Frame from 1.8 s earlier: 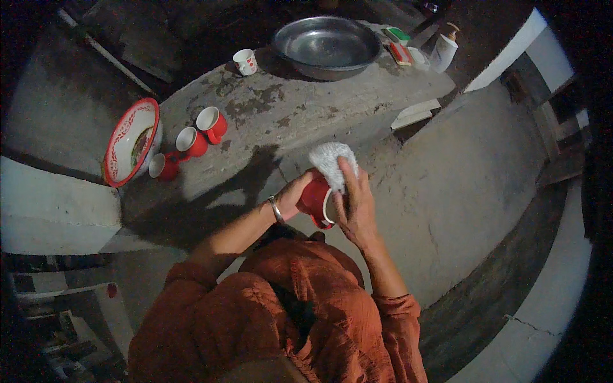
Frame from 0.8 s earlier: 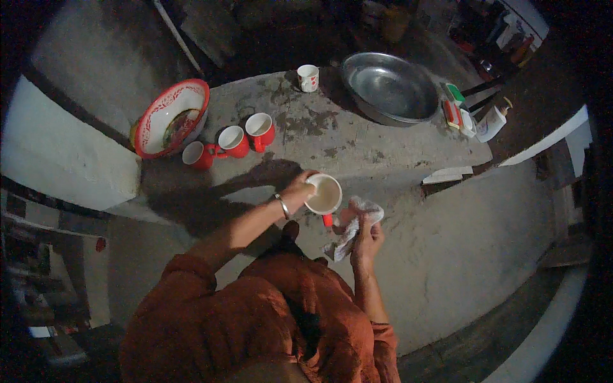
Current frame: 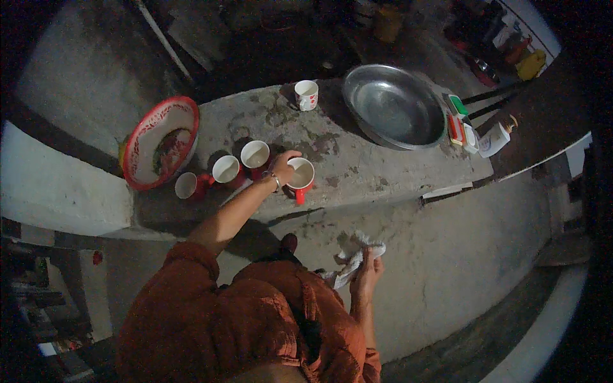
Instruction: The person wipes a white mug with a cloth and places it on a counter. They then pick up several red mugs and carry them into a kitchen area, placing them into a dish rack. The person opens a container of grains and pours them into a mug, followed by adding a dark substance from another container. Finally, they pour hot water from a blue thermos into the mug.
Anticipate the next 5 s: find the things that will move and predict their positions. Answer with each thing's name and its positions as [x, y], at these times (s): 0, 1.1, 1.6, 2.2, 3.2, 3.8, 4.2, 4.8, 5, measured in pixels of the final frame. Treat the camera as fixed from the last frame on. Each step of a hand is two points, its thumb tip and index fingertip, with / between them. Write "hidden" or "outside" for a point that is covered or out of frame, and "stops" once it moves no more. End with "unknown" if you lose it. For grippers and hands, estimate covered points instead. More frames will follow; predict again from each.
white mug with red hearts: [306, 96] [326, 112] [433, 241] [406, 307] [413, 327] [440, 335] [420, 314] [402, 344] [402, 338]
white cloth: [356, 262] [378, 262] [432, 287] [396, 280] [392, 284] [387, 304] [404, 280] [379, 300] [377, 290]
left hand: [291, 168]/[298, 154] [314, 117]/[313, 114] [389, 230]/[401, 222] [381, 283]/[388, 277] [372, 294]/[379, 287] [388, 295]/[395, 283] [381, 280]/[386, 273] [369, 303]/[383, 285] [366, 300]/[374, 285]
right hand: [370, 249]/[365, 249] [393, 265]/[389, 251] [429, 303]/[435, 278] [395, 287]/[405, 267] [392, 289]/[398, 270] [411, 277]/[401, 264] [395, 288]/[408, 275] [394, 272]/[379, 267] [387, 274]/[379, 267]

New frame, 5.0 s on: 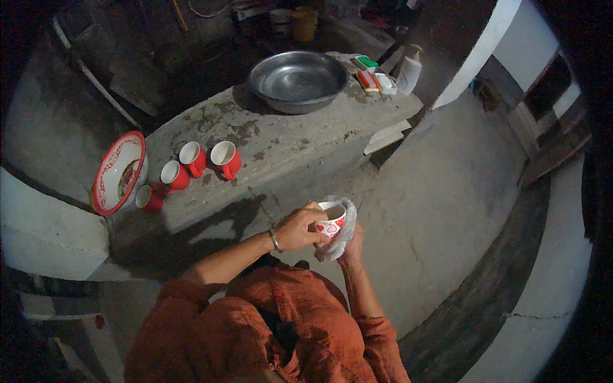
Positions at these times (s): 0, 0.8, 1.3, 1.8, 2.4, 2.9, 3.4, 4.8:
white mug with red hearts: [330, 219] [325, 226] [312, 222] [309, 223] [305, 225] [302, 232] [309, 206] [310, 204]
white cloth: [342, 236] [349, 233] [337, 216] [324, 220] [318, 229] [310, 262] [322, 248] [315, 233]
left hand: [326, 241]/[328, 225] [328, 251]/[325, 213] [320, 241]/[317, 197] [313, 239]/[318, 198] [300, 235]/[315, 203] [295, 249]/[316, 216] [314, 218]/[312, 181] [312, 197]/[306, 181]
right hand: [343, 216]/[334, 213] [349, 214]/[345, 206] [340, 218]/[344, 212] [318, 246]/[316, 225] [311, 246]/[310, 227] [297, 262]/[301, 243] [323, 223]/[312, 222] [306, 234]/[307, 222]

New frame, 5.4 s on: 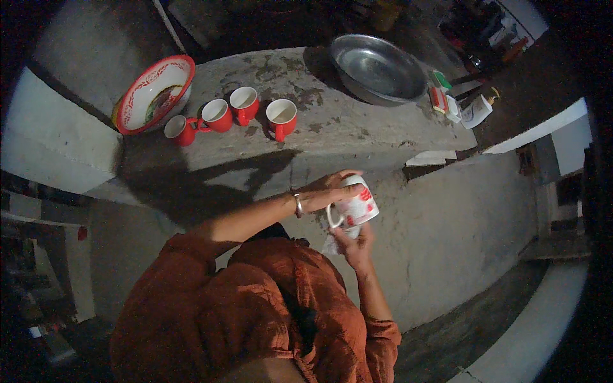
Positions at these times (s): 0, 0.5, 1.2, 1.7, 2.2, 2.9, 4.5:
white mug with red hearts: [356, 201] [361, 207] [366, 203] [370, 206] [371, 200] [356, 205] [331, 114]
white cloth: [339, 239] [337, 243] [340, 245] [342, 249] [344, 244] [341, 233] [391, 248]
left hand: [361, 190]/[364, 179] [362, 188]/[367, 180] [367, 201]/[372, 178] [368, 189]/[373, 178] [360, 192]/[363, 180] [349, 189]/[345, 184] [332, 131]/[305, 106]
right hand: [334, 228]/[342, 216] [339, 227]/[345, 217] [341, 225]/[347, 214] [340, 231]/[349, 215] [344, 223]/[347, 213] [332, 228]/[334, 218] [398, 248]/[401, 236]

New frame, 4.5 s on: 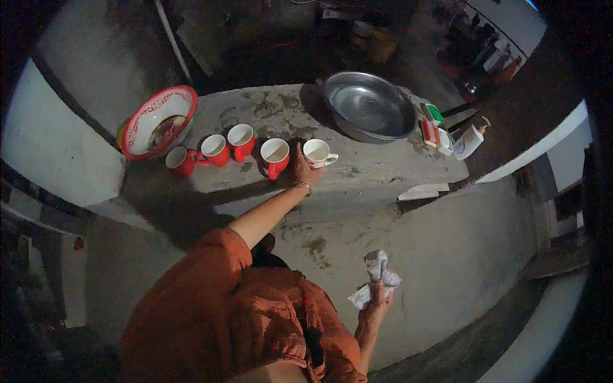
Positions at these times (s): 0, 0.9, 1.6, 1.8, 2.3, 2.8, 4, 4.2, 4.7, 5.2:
white cloth: [375, 280] [422, 267] [507, 117] [502, 101] [516, 77] [534, 41] hidden hidden hidden hidden
left hand: [322, 168]/[297, 144] [419, 259]/[427, 242] [523, 116]/[518, 112] [522, 99]/[517, 96] [533, 70]/[528, 67] unknown
right hand: [382, 280]/[386, 269] [448, 270]/[442, 269] [546, 119]/[541, 118] [558, 87]/[555, 88] unknown

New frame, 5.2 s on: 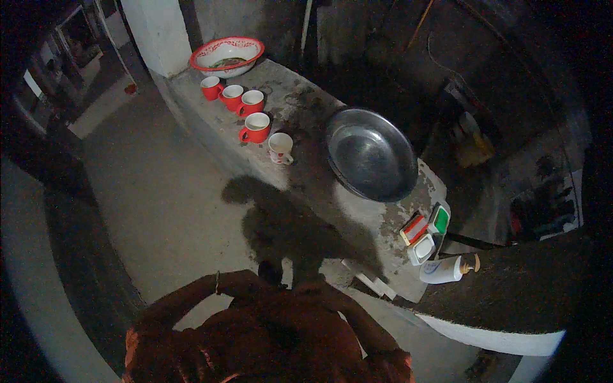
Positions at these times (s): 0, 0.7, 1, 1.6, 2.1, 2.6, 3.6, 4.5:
steel basin: [371, 154] [371, 154] [369, 156] [362, 169] [387, 118] [371, 107] [409, 140] [403, 154]
left hand: [259, 300]/[270, 293] [302, 191]/[303, 177] [327, 146]/[323, 128] [325, 146]/[316, 142] [348, 103]/[343, 106] [343, 79]/[334, 70] [369, 112]/[369, 121] [360, 128]/[363, 142]
right hand: [299, 297]/[295, 295] [402, 199]/[412, 201] [412, 190]/[422, 189] [408, 205]/[411, 205] [435, 127]/[437, 125] [412, 140]/[412, 141] [461, 171]/[464, 167] [462, 163]/[459, 164]

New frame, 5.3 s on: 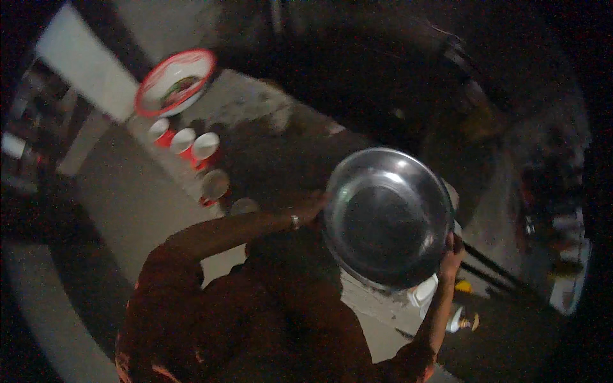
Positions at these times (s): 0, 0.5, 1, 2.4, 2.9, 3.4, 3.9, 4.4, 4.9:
large red mug: [215, 187] [215, 187] [215, 187] [177, 213] [172, 231] [150, 237] [143, 239] [138, 250] [132, 258]
white mug with red hearts: [244, 208] [244, 208] [244, 208] [190, 219] [195, 233] [168, 229] [158, 227] [151, 238] hidden
steel basin: [387, 218] [376, 217] [380, 207] stops
red mug: [205, 149] [205, 149] [205, 149] [205, 149] [200, 150] [185, 206] [168, 234] [171, 242] [165, 245]
left hand: [330, 194]/[330, 199] [321, 202]/[319, 207] [212, 195]/[199, 185] [199, 210]/[199, 203] [194, 230]/[193, 224] [169, 223]/[175, 220] [168, 228]/[172, 225] [164, 242]/[168, 245] [157, 246]/[158, 250]
right hand: [447, 235]/[447, 229] [431, 235]/[433, 230] [288, 216]/[270, 211] [178, 215]/[187, 209] [188, 154]/[202, 150] [177, 207]/[192, 201] [158, 233]/[174, 223] [165, 227]/[166, 222] [222, 155]/[223, 149]

